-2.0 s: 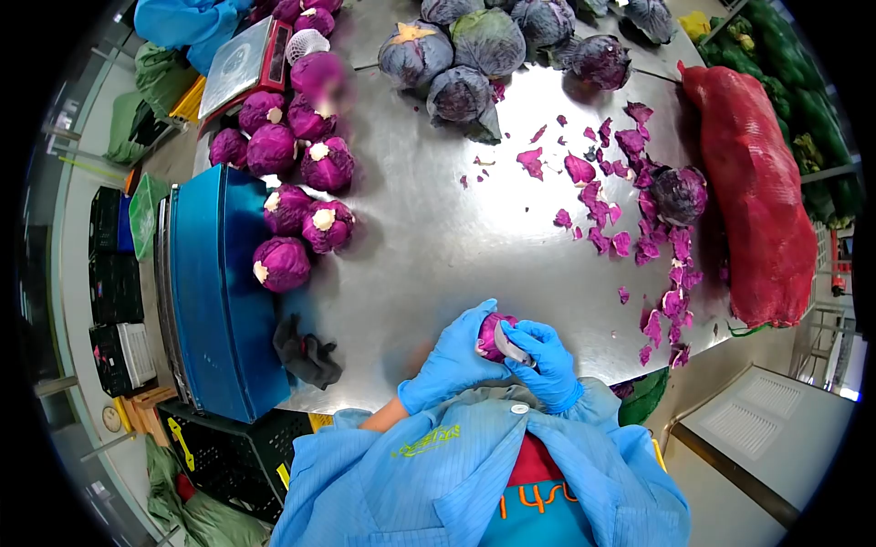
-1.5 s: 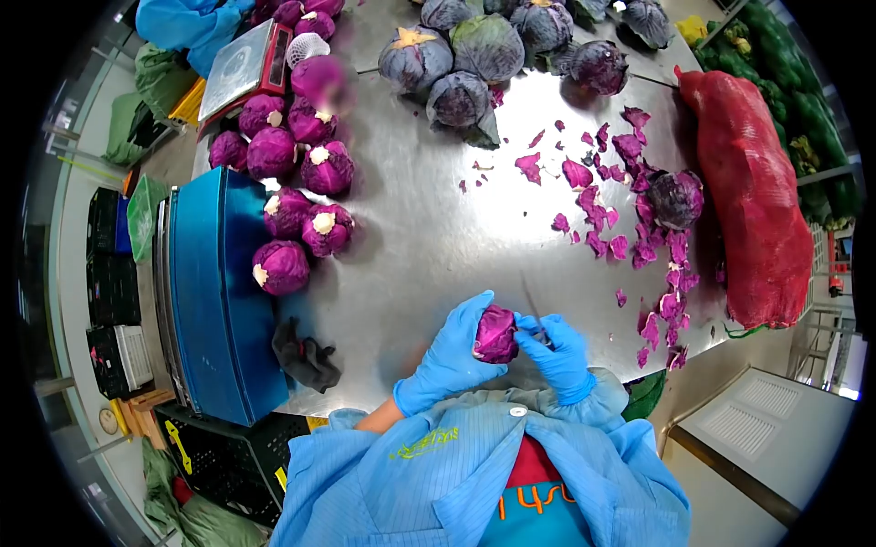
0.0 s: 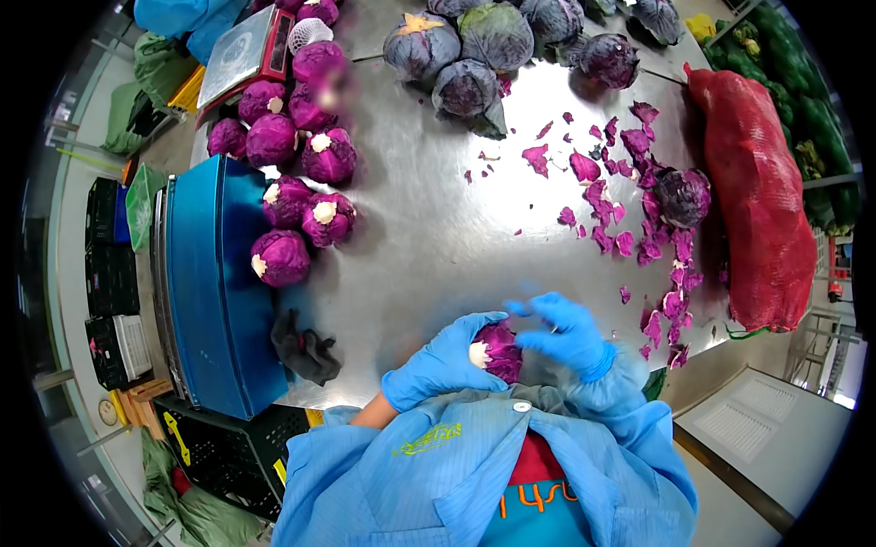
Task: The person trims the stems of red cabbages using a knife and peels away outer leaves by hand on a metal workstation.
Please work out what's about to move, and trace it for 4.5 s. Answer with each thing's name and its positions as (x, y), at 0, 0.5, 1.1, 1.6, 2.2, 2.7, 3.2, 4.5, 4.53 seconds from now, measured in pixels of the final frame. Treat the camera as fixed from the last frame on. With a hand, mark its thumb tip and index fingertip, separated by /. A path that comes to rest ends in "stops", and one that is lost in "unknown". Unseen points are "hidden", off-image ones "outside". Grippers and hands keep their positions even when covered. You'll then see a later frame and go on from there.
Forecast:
small red cabbage: (497, 353) (494, 347) (500, 356) (500, 361) (487, 331) (501, 351) (491, 344) (479, 298) (478, 298)
curved paring knife: (553, 325) (524, 351) (523, 337) (575, 327) (504, 338) (517, 321) (511, 321) (536, 281) (541, 280)
left hand: (502, 382)/(503, 320) (510, 379)/(496, 317) (511, 388)/(500, 325) (505, 398)/(509, 329) (503, 361)/(487, 299) (510, 386)/(496, 321) (500, 372)/(507, 327) (482, 335)/(476, 262) (481, 333)/(475, 262)
right hand: (522, 338)/(522, 293) (506, 372)/(510, 338) (520, 370)/(522, 352) (553, 341)/(552, 321) (501, 353)/(501, 323) (519, 365)/(519, 343) (500, 353)/(494, 316) (514, 298)/(507, 282) (514, 298)/(512, 277)

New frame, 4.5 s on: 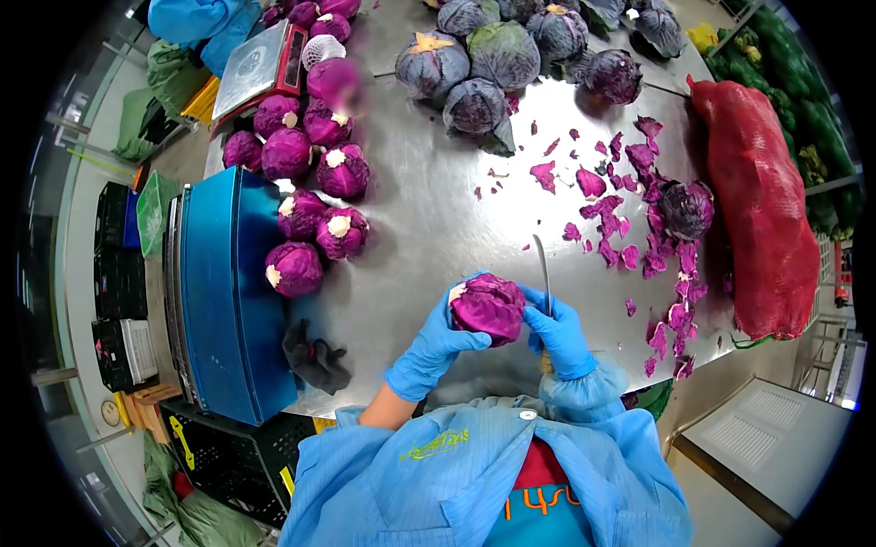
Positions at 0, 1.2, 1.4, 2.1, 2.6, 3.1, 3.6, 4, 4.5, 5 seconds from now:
small red cabbage: (487, 309) (453, 298) (467, 312) (476, 311) (484, 315) (487, 314) (485, 313) (485, 316) stops
curved paring knife: (547, 293) (554, 299) (550, 304) (536, 323) (492, 330) (494, 315) (489, 308) (496, 313) (500, 296) (514, 295)
left hand: (490, 343)/(484, 275) (422, 282)/(461, 281) (438, 289)/(469, 290) (501, 329)/(460, 290) (504, 337)/(466, 296) (502, 332)/(470, 297) (504, 332)/(485, 302) (501, 335)/(478, 302) stops
right hand: (522, 310)/(520, 290) (535, 291)/(544, 266) (487, 306)/(496, 270) (532, 309)/(527, 320) (496, 343)/(506, 349) (498, 324)/(504, 345) (496, 316)/(507, 334) (498, 321)/(503, 338) (501, 319)/(494, 306) (501, 304)/(501, 301)

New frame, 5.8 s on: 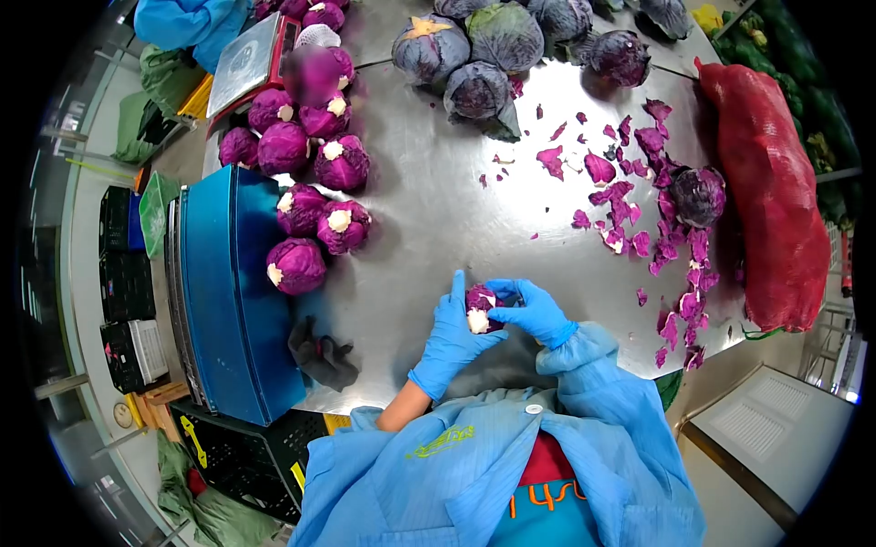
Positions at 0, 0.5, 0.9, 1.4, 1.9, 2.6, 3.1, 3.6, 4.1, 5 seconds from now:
small red cabbage: (483, 309) (481, 314) (497, 338) (480, 347) (502, 361) (502, 336) (501, 348) (500, 340) (494, 334) (513, 341)
curved paring knife: (511, 299) (503, 314) (536, 343) (525, 340) (514, 336) (549, 327) (591, 271) (567, 298) (562, 308) (553, 325)
left hand: (501, 334)/(457, 276) (494, 334)/(473, 294) (505, 369)/(495, 322) (483, 380)/(482, 327) (512, 380)/(507, 339) (516, 370)/(491, 307) (513, 389)/(497, 314) (514, 383)/(493, 306) (511, 374)/(488, 301) (524, 372)/(513, 301)
right hand: (493, 312)/(492, 288) (497, 331)/(504, 312) (509, 354)/(515, 336) (649, 282)/(653, 274) (514, 366)/(503, 337) (522, 339)/(525, 303) (584, 288)/(589, 277) (539, 312)/(533, 302) (582, 274)/(601, 240) (546, 334)/(538, 311)

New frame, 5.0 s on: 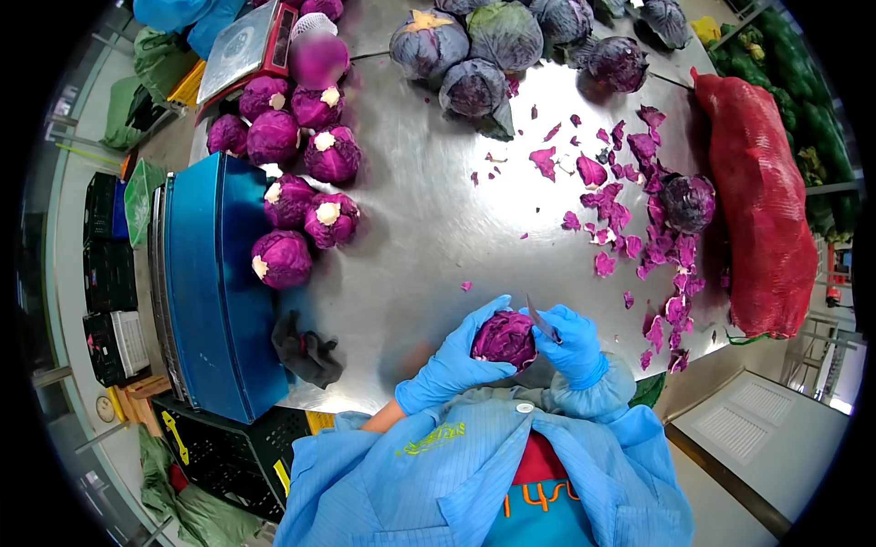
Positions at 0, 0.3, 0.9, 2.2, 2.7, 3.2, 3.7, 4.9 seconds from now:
small red cabbage: (504, 341) (512, 343) (487, 321) (498, 352) (499, 339) (497, 371) (498, 350) (520, 338)
curved paring knife: (543, 325) (578, 312) hidden (527, 306) (507, 353) (532, 367) (521, 332) (641, 301)
left hand: (515, 372)/(504, 301) (518, 379)/(512, 304) (502, 353)/(479, 281) (496, 365)/(506, 314) (499, 370)/(499, 304) (500, 400)/(506, 338) (499, 370)/(502, 311) (528, 371)/(512, 303)
right hand: (536, 334)/(529, 312) (546, 325)/(544, 324) (619, 287)/(617, 284) (521, 354)/(506, 315) (511, 368)/(493, 328) (522, 376)/(517, 359) (511, 359)/(512, 325) (598, 310)/(595, 311)

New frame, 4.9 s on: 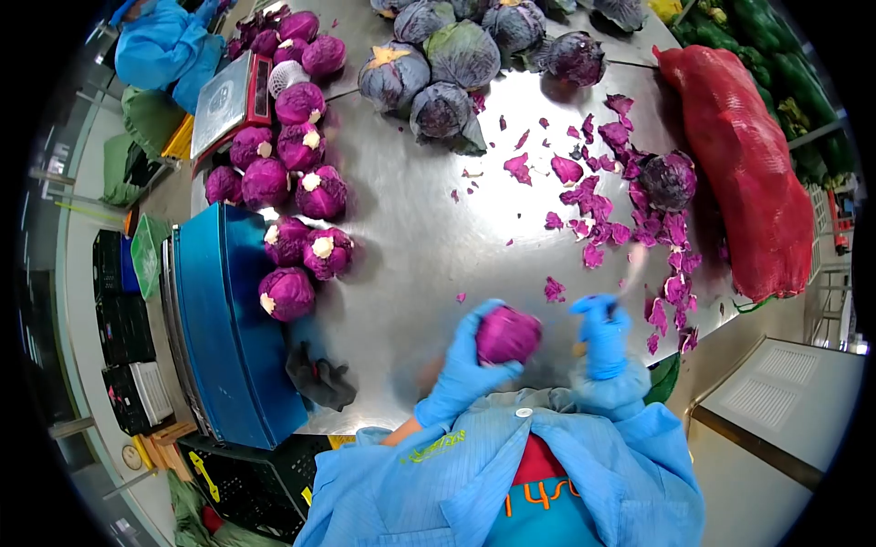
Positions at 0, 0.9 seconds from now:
small red cabbage: (508, 336) (499, 400)
curved paring knife: (626, 284) (560, 401)
left hand: (521, 367)/(496, 305) (501, 438)/(500, 347)
right hand: (584, 300)/(582, 301) (521, 415)/(526, 387)

